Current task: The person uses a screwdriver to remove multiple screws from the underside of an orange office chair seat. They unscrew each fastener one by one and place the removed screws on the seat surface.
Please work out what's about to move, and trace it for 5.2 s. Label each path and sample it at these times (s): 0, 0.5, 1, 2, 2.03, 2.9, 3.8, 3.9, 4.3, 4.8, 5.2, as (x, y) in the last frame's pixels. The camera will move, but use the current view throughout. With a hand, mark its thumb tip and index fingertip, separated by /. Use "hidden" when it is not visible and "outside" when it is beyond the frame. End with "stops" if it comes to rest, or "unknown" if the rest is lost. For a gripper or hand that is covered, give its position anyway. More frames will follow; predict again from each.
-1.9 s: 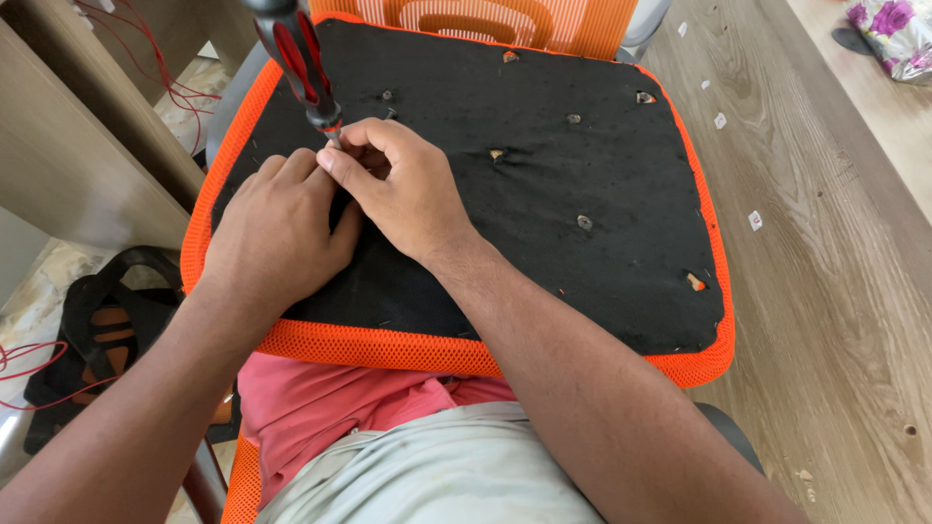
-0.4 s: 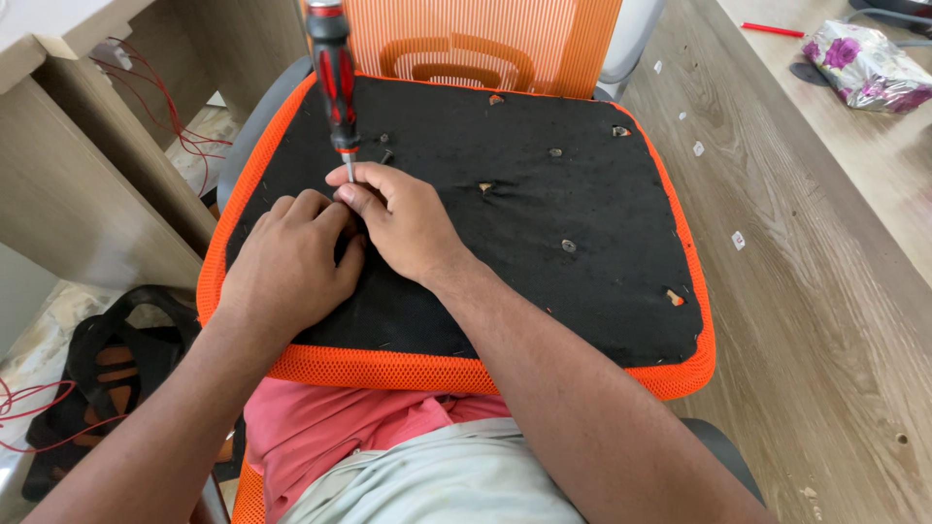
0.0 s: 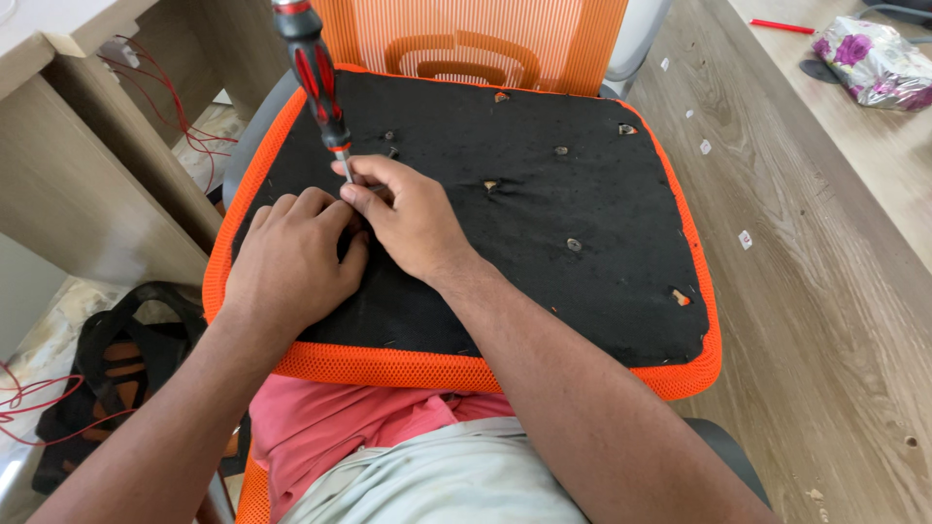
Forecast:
red and black screwdriver: (326, 108) (346, 112) (325, 114) (343, 105) (343, 104) (342, 103) (339, 111) (338, 114) (357, 109) (331, 122) (358, 107)
right hand: (350, 195)/(340, 171) (347, 194)/(344, 173) (350, 187)/(339, 176) (357, 185)/(343, 173) (358, 185)/(343, 173) (358, 186)/(346, 175) (350, 191)/(350, 183) (347, 195)/(355, 190) (358, 187)/(345, 170) (347, 196)/(348, 183) (356, 180)/(344, 167)

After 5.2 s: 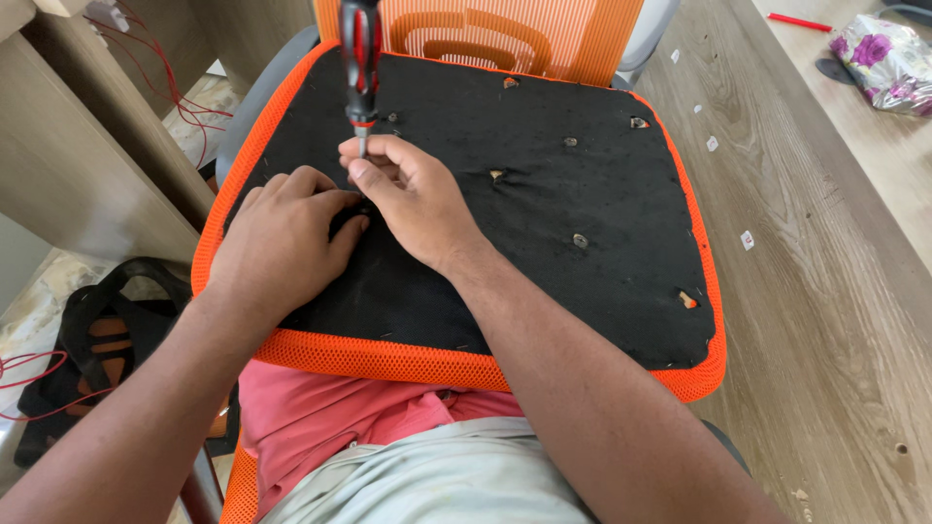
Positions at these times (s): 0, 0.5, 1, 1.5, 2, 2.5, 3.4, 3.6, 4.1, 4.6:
red and black screwdriver: (361, 87) (355, 95) (341, 99) (342, 97) (317, 100) (359, 87) (379, 90) (386, 95) (363, 95) (398, 100)
left hand: (359, 225)/(350, 208) (358, 226)/(349, 202) (358, 227)/(344, 207) (358, 227)/(343, 205) (357, 227)/(340, 202) (358, 228)/(349, 201) (354, 230)/(346, 204) (356, 231)/(349, 207) (362, 203)/(350, 193) (373, 186)/(372, 183)
right hand: (356, 165)/(343, 150) (355, 165)/(338, 155) (350, 174)/(343, 165) (345, 178)/(360, 144) (348, 185)/(340, 171) (359, 167)/(341, 162) (357, 162)/(334, 146) (352, 167)/(339, 153) (350, 166)/(336, 136) (359, 159)/(355, 122)

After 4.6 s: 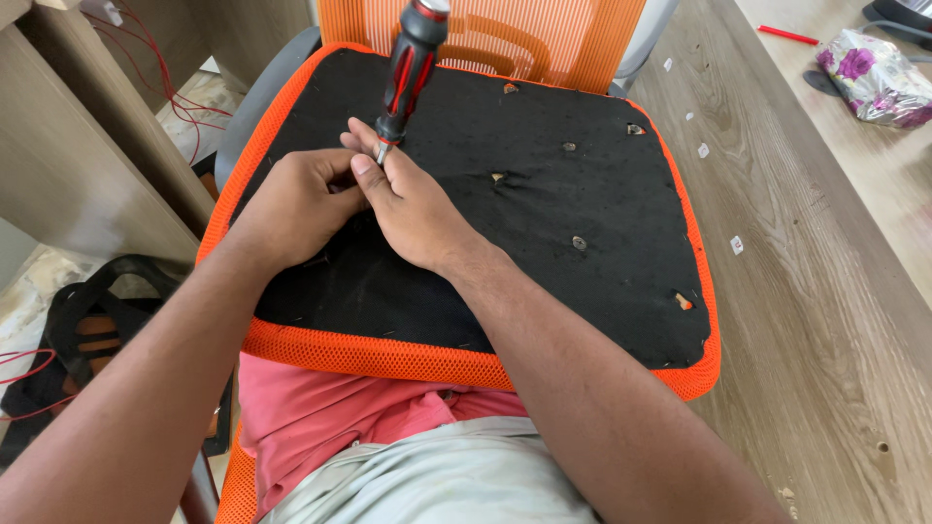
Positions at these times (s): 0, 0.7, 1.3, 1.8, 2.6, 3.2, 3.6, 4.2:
red and black screwdriver: (399, 102) (385, 86) (376, 86) (347, 79) (365, 88) (371, 96) (391, 100) (461, 96)
left hand: (373, 186)/(372, 183) (371, 178)/(377, 168) (382, 183)/(376, 178) (370, 185)/(374, 179) (369, 181)/(383, 169) (374, 185)/(386, 183) (378, 192)/(377, 181) (377, 212)/(371, 202)
right hand: (360, 158)/(356, 123) (370, 156)/(355, 128) (366, 158)/(349, 133) (363, 168)/(352, 146) (371, 161)/(353, 140) (370, 165)/(352, 147) (370, 164)/(355, 151) (416, 145)/(416, 148)

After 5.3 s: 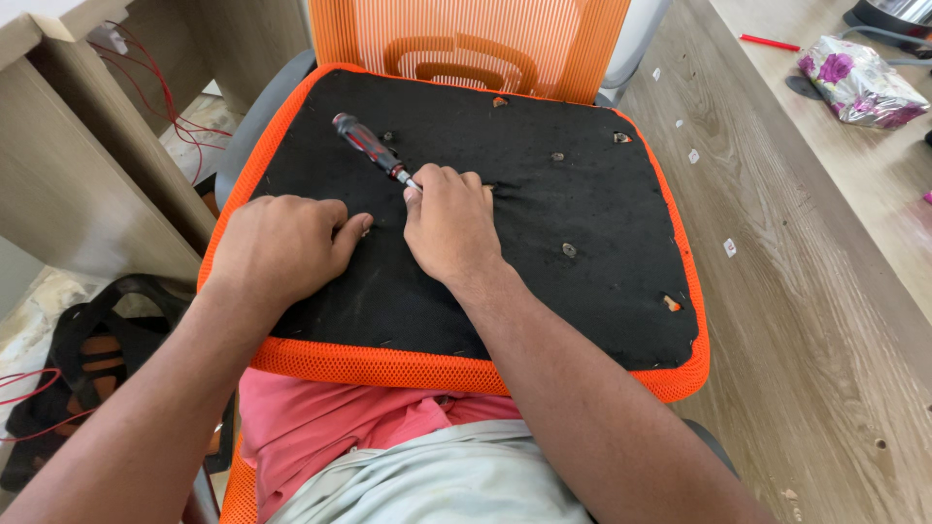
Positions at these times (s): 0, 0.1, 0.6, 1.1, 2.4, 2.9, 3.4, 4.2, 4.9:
red and black screwdriver: (383, 159) (382, 157) (378, 171) (377, 173) (379, 169) (377, 170) (375, 165) (434, 107) (385, 119)
left hand: (368, 222)/(331, 239) (370, 220)/(329, 237) (339, 252)/(345, 235) (373, 218)/(379, 205) (337, 249)/(352, 230) (362, 245)/(369, 224) (371, 237)/(348, 233) (364, 225)/(354, 222) (367, 231)/(354, 223)
right hand: (408, 195)/(415, 194) (408, 193)/(416, 189) (407, 200)/(412, 192) (406, 201)/(412, 192) (408, 198)/(412, 195) (408, 200)/(411, 195) (406, 189)/(413, 190) (400, 156)/(389, 162) (368, 178)/(366, 179)

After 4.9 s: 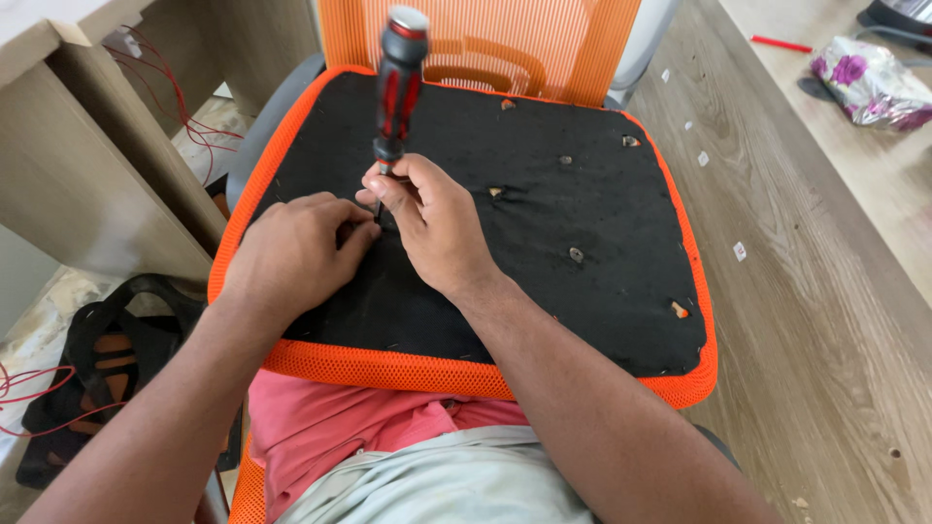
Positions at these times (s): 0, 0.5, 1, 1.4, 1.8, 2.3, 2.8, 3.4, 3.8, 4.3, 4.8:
red and black screwdriver: (393, 122) (390, 134) (381, 140) (374, 134) (387, 133) (372, 124) (379, 124) (360, 118) (383, 116) (387, 125) (379, 120)
left hand: (374, 233)/(362, 225) (373, 230)/(358, 224) (372, 228)/(352, 229) (376, 232)/(352, 226) (377, 233)/(353, 228) (371, 231)/(351, 227) (375, 236)/(341, 222) (372, 234)/(346, 217) stops
right hand: (376, 180)/(374, 182) (374, 187)/(370, 189) (368, 191)/(361, 194) (368, 194)/(365, 190) (367, 193)/(383, 194) (365, 190)/(362, 186) (368, 186)/(358, 188) (360, 183)/(350, 172) (364, 184)/(359, 173) (356, 184)/(350, 175) (365, 181)/(361, 179)

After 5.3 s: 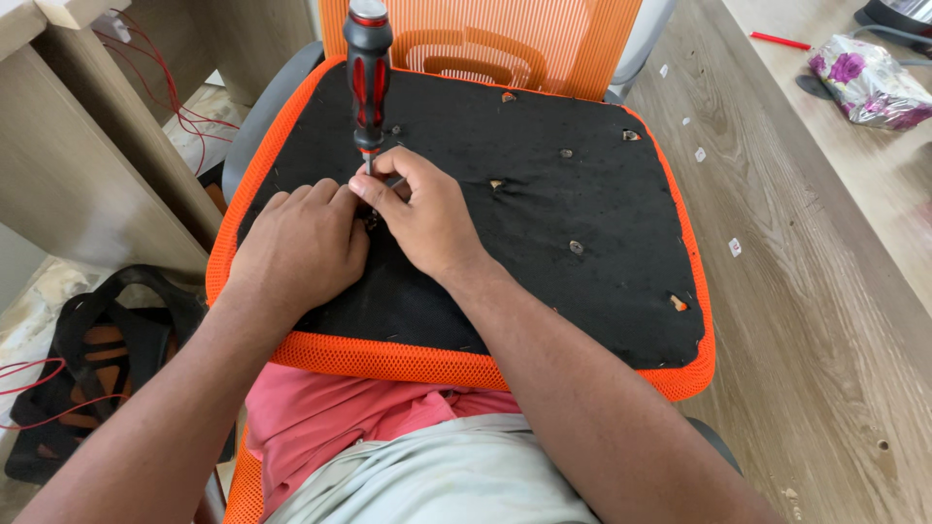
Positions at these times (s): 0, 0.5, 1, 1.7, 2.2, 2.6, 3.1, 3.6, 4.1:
red and black screwdriver: (368, 111) (380, 105) (374, 109) (381, 117) (384, 112) (391, 112) stops
right hand: (357, 184)/(363, 179) (360, 184)/(366, 177) (360, 178)/(350, 162) (364, 187)/(368, 186) (361, 180)/(361, 175) (365, 180)/(363, 178) (367, 174)/(358, 163) (374, 174)/(358, 161) (368, 178)/(360, 172)

